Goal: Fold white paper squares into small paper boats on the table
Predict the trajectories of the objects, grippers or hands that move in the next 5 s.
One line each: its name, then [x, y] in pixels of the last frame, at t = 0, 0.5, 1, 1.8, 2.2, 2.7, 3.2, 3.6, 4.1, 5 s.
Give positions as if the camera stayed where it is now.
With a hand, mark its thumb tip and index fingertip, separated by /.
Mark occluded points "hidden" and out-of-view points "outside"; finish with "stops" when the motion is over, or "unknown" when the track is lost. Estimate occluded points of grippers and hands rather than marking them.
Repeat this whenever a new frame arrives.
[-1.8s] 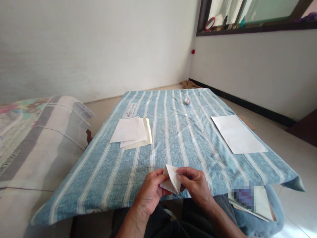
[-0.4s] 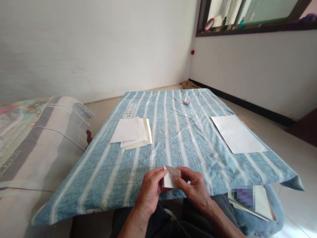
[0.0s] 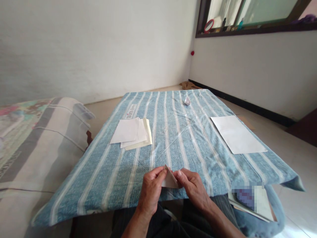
left hand: [169, 168]/[171, 169] [172, 168]/[174, 168] [174, 170]/[177, 173] [172, 170]/[176, 173] [174, 173]/[176, 172] [171, 173]/[171, 170] [170, 173]/[168, 167] [170, 169]/[173, 169] [171, 174]/[170, 171] [172, 177]/[173, 183]
right hand: [177, 172]/[173, 186] [172, 178]/[172, 178] [173, 181]/[175, 183] [173, 180]/[174, 181] [173, 179]/[176, 182] [176, 180]/[175, 179] [178, 190]/[168, 185] [175, 184]/[170, 182] [179, 178]/[175, 178] [175, 180]/[174, 170]

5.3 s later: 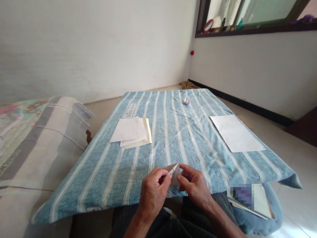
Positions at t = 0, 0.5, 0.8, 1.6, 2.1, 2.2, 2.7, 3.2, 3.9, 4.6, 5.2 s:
folded white paper: [174, 175] [177, 176] [177, 180] [178, 179] [173, 168] [172, 164] [171, 151] [171, 154] [173, 160] [172, 163] [173, 164]
left hand: [171, 174]/[171, 181] [175, 183]/[176, 169] [174, 187]/[176, 173] [173, 184]/[178, 178] [169, 168]/[166, 158] [167, 162]/[166, 152] [171, 145]/[170, 150] [171, 149]/[170, 150] [170, 154]/[170, 155] [173, 156]/[171, 161] [173, 156]/[173, 160]
right hand: [176, 175]/[174, 167] [179, 173]/[176, 169] [180, 174]/[177, 170] [180, 173]/[177, 169] [179, 163]/[177, 159] [177, 160]/[175, 156] [176, 144]/[173, 144] [176, 148]/[173, 147] [173, 154]/[168, 152] [177, 153]/[172, 154] [179, 165]/[172, 166]

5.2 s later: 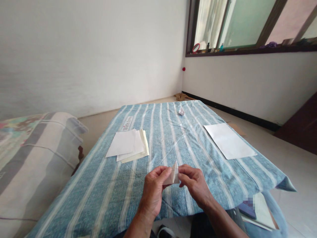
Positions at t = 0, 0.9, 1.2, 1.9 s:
folded white paper: [172, 175] [170, 168] [171, 161] [171, 159]
left hand: [172, 167]/[172, 172] [171, 163]/[173, 162] [172, 156]/[174, 153] [177, 158]/[177, 154]
right hand: [178, 176]/[171, 177] [179, 160]/[176, 172] [182, 150]/[178, 153] [174, 155]/[175, 159]

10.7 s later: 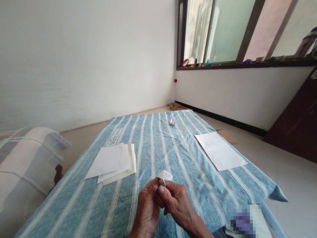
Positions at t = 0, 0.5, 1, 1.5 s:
folded white paper: [164, 177] [163, 179] [162, 181] [165, 187]
left hand: [161, 180]/[163, 187] [161, 178]/[163, 180] [162, 183]/[163, 182] [164, 188]/[166, 187]
right hand: [160, 186]/[158, 199] [169, 177]/[166, 193] [170, 180]/[167, 191] [166, 189]/[163, 188]

